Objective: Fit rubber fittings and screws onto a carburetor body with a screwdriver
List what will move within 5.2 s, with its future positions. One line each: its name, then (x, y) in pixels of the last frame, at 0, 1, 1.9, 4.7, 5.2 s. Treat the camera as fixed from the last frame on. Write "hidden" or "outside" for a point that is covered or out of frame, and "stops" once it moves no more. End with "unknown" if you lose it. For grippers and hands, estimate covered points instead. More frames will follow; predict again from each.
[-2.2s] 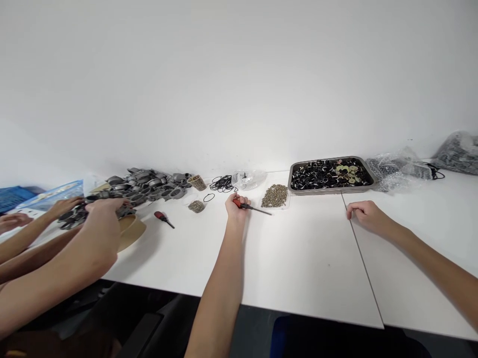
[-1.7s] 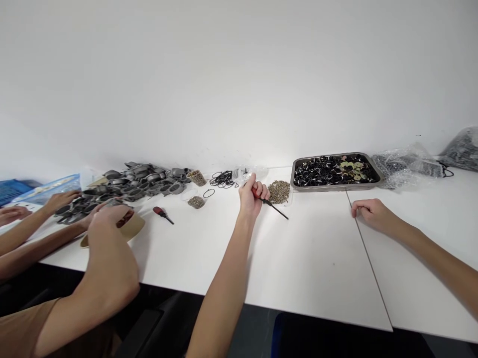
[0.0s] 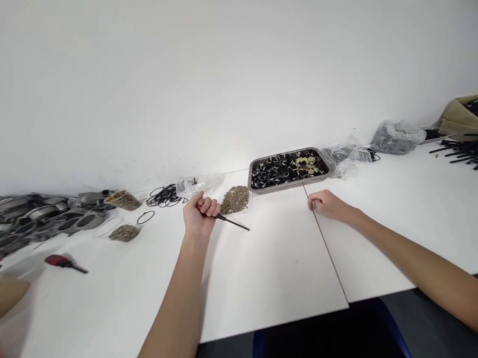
red-handled screwdriver with long black shaft: (220, 216) (222, 216) (223, 216) (280, 202) (280, 202)

